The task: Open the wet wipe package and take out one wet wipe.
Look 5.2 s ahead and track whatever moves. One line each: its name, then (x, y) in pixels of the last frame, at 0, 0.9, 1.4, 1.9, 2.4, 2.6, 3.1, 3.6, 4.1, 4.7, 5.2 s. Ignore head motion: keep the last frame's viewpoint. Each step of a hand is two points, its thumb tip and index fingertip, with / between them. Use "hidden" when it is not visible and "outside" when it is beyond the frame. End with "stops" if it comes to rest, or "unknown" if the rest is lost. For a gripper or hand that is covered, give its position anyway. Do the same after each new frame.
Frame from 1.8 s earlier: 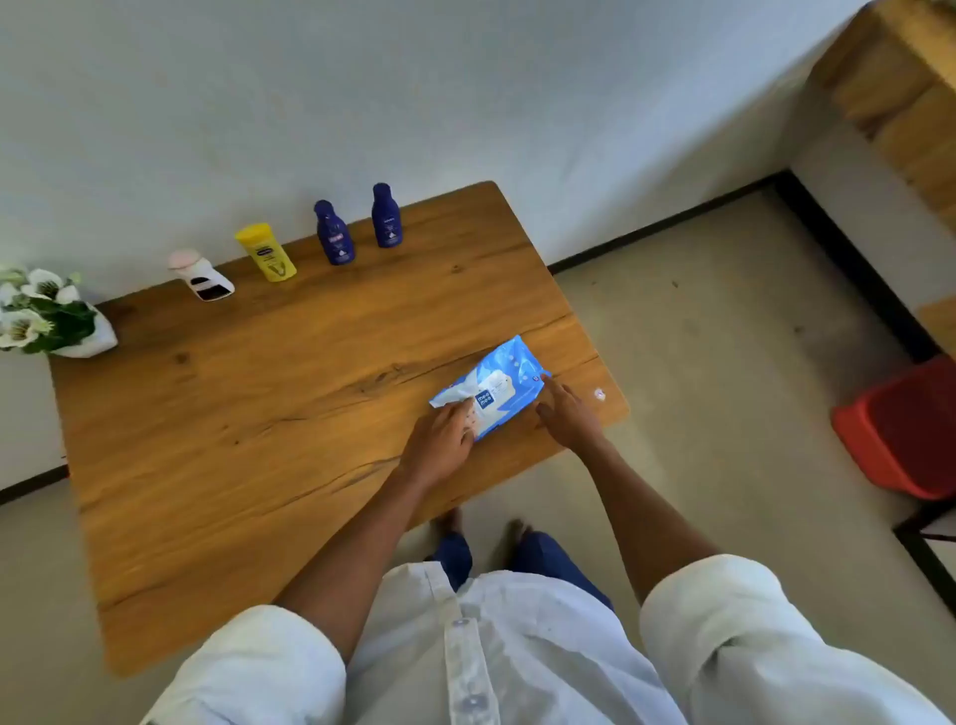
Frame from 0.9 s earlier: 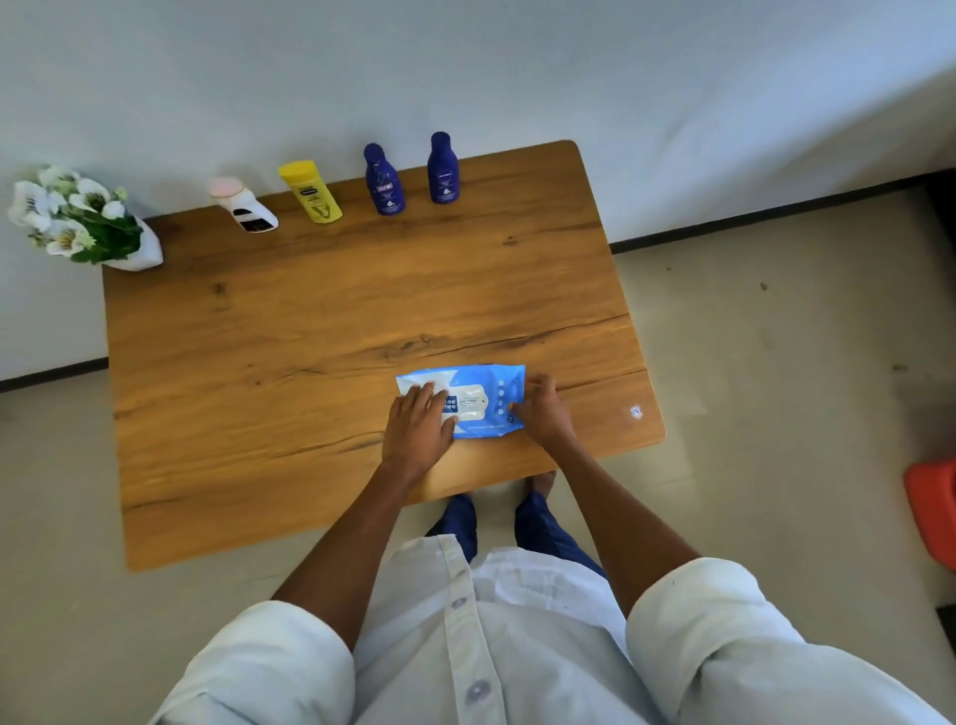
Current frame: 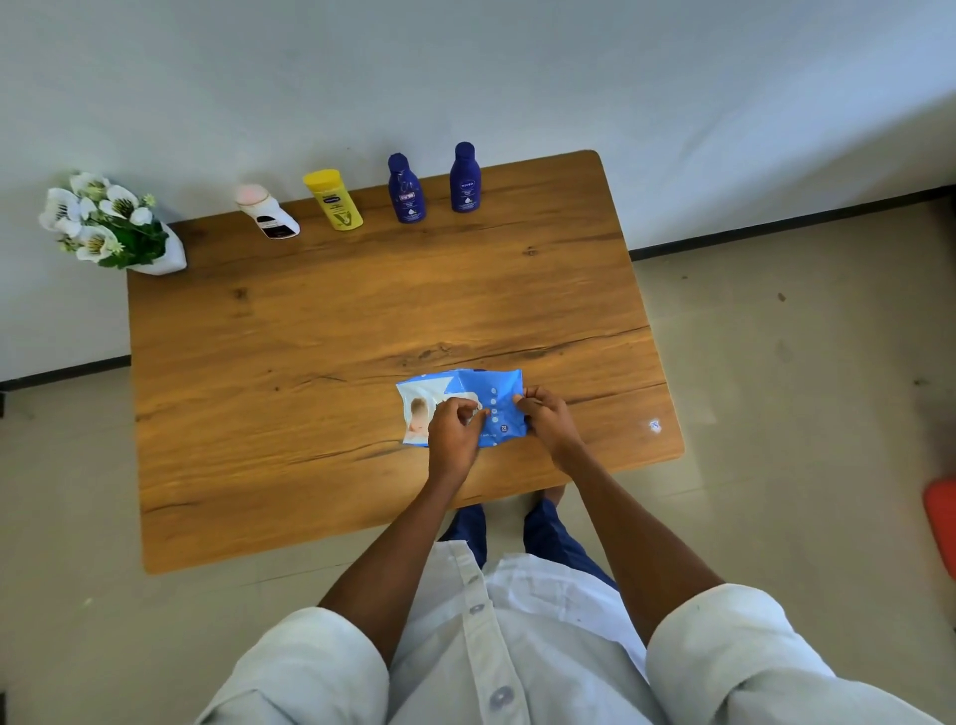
left hand: (485, 412)/(474, 410) (454, 407)/(456, 411) (422, 414)/(424, 416) (412, 412)/(417, 413) (434, 421)/(439, 407) (447, 411)/(439, 397) (453, 406)/(456, 404) (466, 431)/(465, 407) (466, 436)/(464, 407) stops
right hand: (516, 402)/(514, 403) (516, 391)/(518, 397) (537, 387)/(540, 398) (536, 384)/(536, 386) (504, 414)/(496, 393) (496, 415)/(484, 388) (501, 423)/(483, 403) (500, 410)/(486, 395) (493, 391)/(475, 391) (486, 399)/(479, 397) (485, 396)/(482, 402)

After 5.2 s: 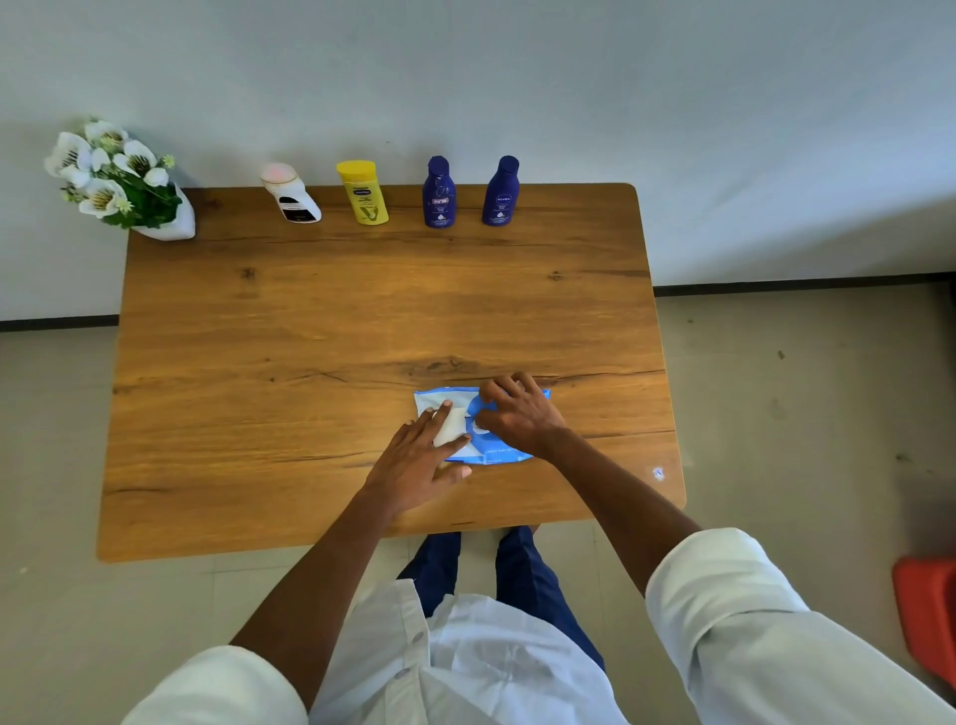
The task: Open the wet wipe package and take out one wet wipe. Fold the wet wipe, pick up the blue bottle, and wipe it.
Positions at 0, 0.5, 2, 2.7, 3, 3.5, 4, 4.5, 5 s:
white wet wipe: hidden (479, 425) (496, 378) (432, 395) (384, 426) (399, 436) (389, 438) (388, 430) (406, 430)
left hand: (470, 466)/(465, 434) (469, 471)/(463, 435) (441, 420)/(458, 401) (414, 393)/(420, 391) (375, 383)/(376, 408) (392, 390)/(402, 408) (388, 393)/(396, 418) (383, 389)/(387, 415) (403, 390)/(408, 412)
right hand: (493, 420)/(488, 425) (489, 422)/(485, 415) (517, 340)/(511, 348) (494, 377)/(485, 377) (453, 444)/(478, 409) (492, 430)/(503, 420) (486, 416)/(496, 412) (454, 438)/(483, 402) (507, 432)/(527, 416)

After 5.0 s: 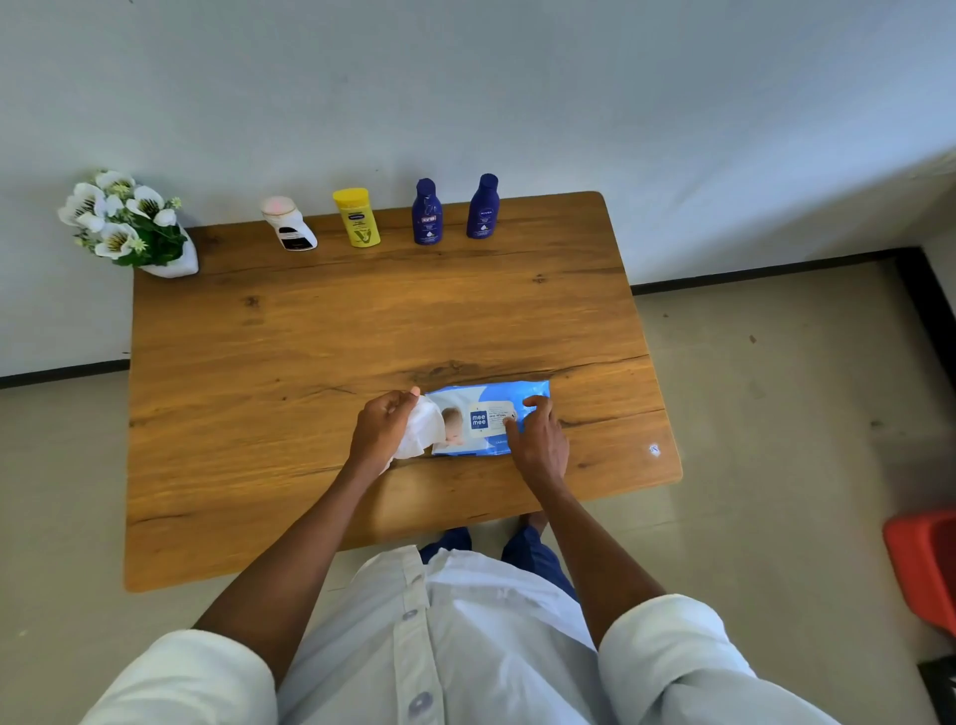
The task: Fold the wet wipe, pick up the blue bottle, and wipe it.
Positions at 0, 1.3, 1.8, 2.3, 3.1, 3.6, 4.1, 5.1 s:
blue wet wipe package: (490, 419) (492, 416) (493, 416) (493, 417) (554, 367) (566, 316) (566, 245) (557, 211)
white wet wipe: (420, 428) (422, 420) (421, 418) (428, 415) (451, 390) (466, 319) (473, 289) (457, 307)
left hand: (413, 390)/(419, 411) (418, 383)/(406, 420) (417, 382)/(404, 417) (426, 376)/(419, 410) (444, 351)/(437, 385) (458, 324)/(457, 329) (461, 283)/(461, 287) (444, 302)/(447, 309)
right hand: (511, 423)/(528, 406) (480, 460)/(484, 409) (480, 462)/(484, 412) (493, 455)/(494, 433) (550, 401)/(540, 362) (537, 342)/(551, 314) (542, 270)/(552, 245) (529, 268)/(523, 280)

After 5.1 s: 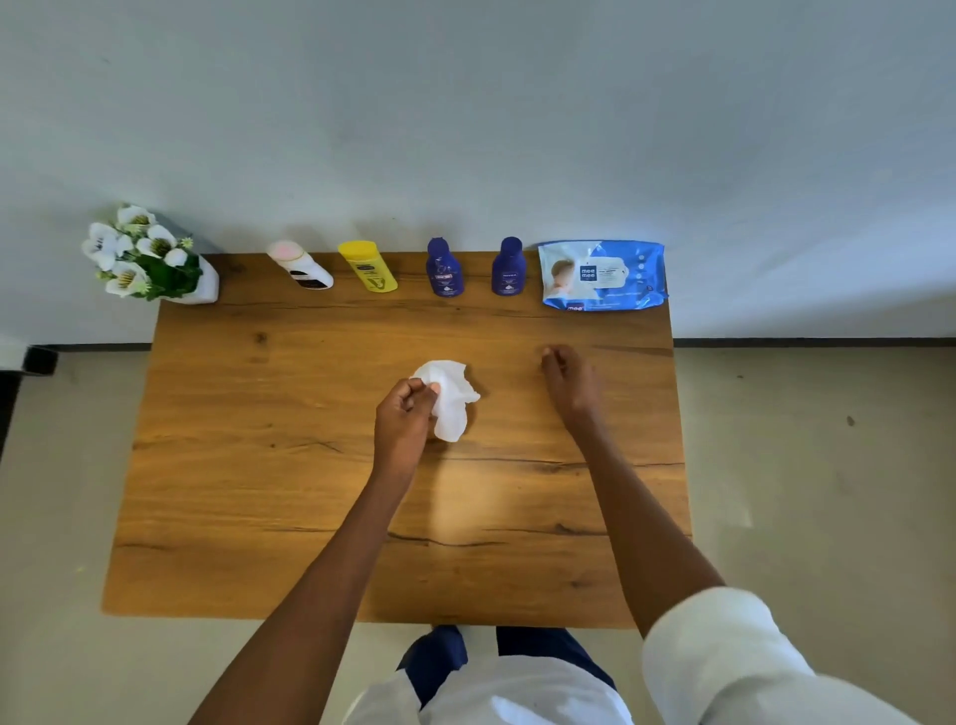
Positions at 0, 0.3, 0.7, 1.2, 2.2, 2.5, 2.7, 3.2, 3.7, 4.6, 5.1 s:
white wet wipe: (448, 396) (405, 428) (303, 450) (208, 460) (257, 452) (237, 435) (243, 436) (234, 424) (234, 418) (210, 461) (199, 463)
left hand: (433, 389)/(436, 396) (388, 426)/(389, 435) (267, 438)/(280, 452) (139, 423)/(155, 435) (232, 444)/(229, 443) (198, 402)/(220, 394) (209, 411)/(228, 401) (189, 394)/(209, 395) (191, 400)/(203, 392) (200, 452)/(214, 434) (179, 427)/(184, 436)
right hand: (547, 351)/(540, 362) (440, 424)/(430, 450) (325, 441)/(328, 450) (238, 439)/(254, 437) (280, 437)/(297, 431) (263, 399)/(281, 412) (268, 418)/(276, 412) (275, 407)/(269, 402) (276, 399)/(285, 394) (236, 439)/(220, 408) (205, 434)/(226, 415)

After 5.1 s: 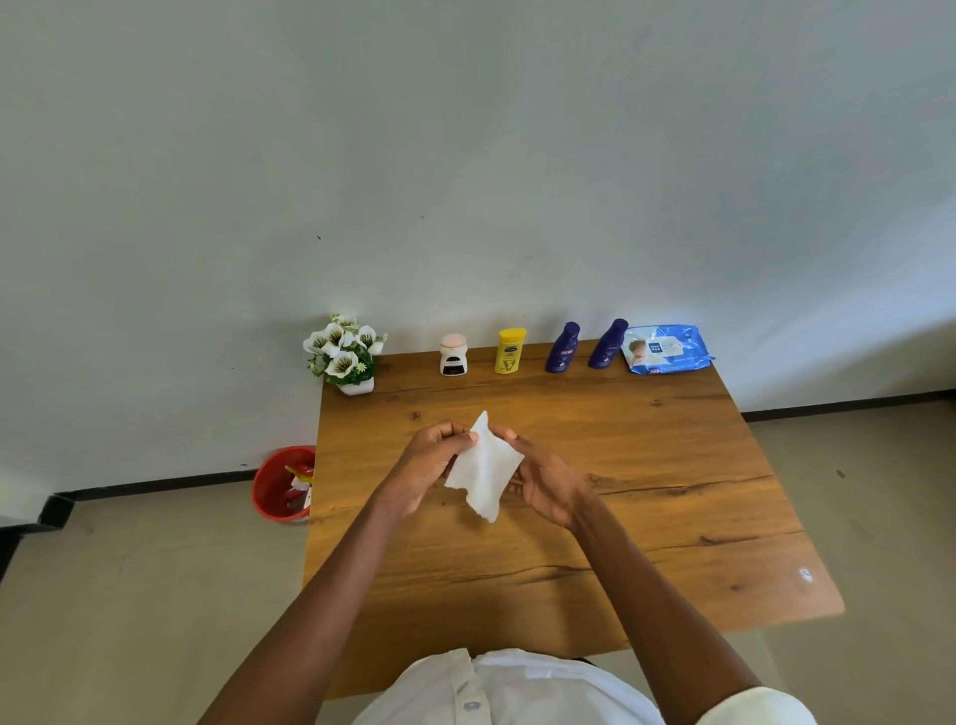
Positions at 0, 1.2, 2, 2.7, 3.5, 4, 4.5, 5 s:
white wet wipe: (485, 466) (572, 441) (680, 420) (685, 434) (573, 448) (536, 444) (493, 425) (495, 418)
dark blue lotion bottle: (608, 344) (608, 344) (614, 337) (615, 387) (472, 443) (457, 462) (469, 458) (477, 457)
left hand: (475, 436)/(476, 444) (545, 416)/(544, 426) (625, 338)/(602, 317) (616, 367)/(603, 372) (486, 428)/(478, 431) (448, 445)/(481, 450) (459, 442)/(483, 448) (468, 433)/(495, 442)
right hand: (503, 435)/(488, 434) (576, 431)/(573, 430) (686, 418)/(685, 419) (690, 432)/(688, 432) (581, 446)/(580, 442) (549, 445)/(544, 431) (488, 445)/(488, 407) (498, 452)/(487, 406)

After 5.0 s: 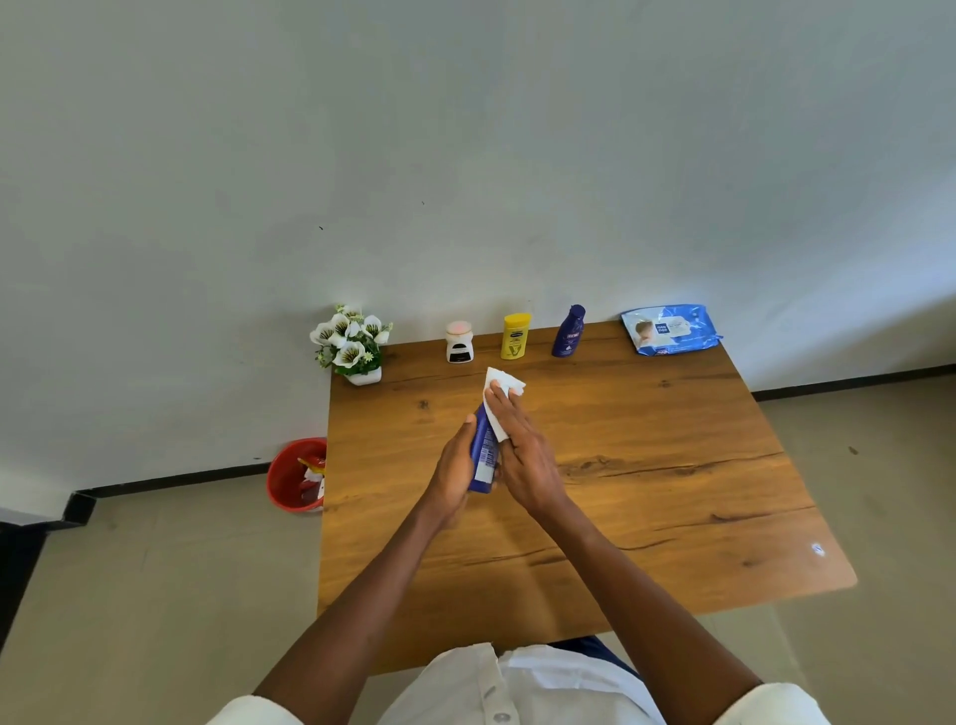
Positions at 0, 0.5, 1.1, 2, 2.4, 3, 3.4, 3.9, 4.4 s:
white wet wipe: (502, 401) (548, 431) (522, 417) (522, 410) (553, 399) (514, 408) (544, 441) (543, 408) (520, 389)
dark blue lotion bottle: (485, 441) (466, 444) (491, 431) (493, 420) (496, 429) (491, 433) (485, 444) (478, 441) (498, 434)
left hand: (475, 417)/(503, 425) (453, 425)/(484, 439) (487, 414)/(495, 407) (501, 429)/(479, 392) (490, 416)/(489, 402) (500, 428)/(490, 412) (477, 420)/(489, 433) (463, 419)/(488, 432) (488, 420)/(498, 416)
right hand: (506, 435)/(494, 389) (564, 423)/(551, 407) (556, 404)/(519, 400) (530, 406)/(527, 400) (558, 399)/(562, 379) (529, 430)/(511, 414) (554, 444)/(539, 436) (555, 399)/(544, 395) (521, 393)/(518, 382)

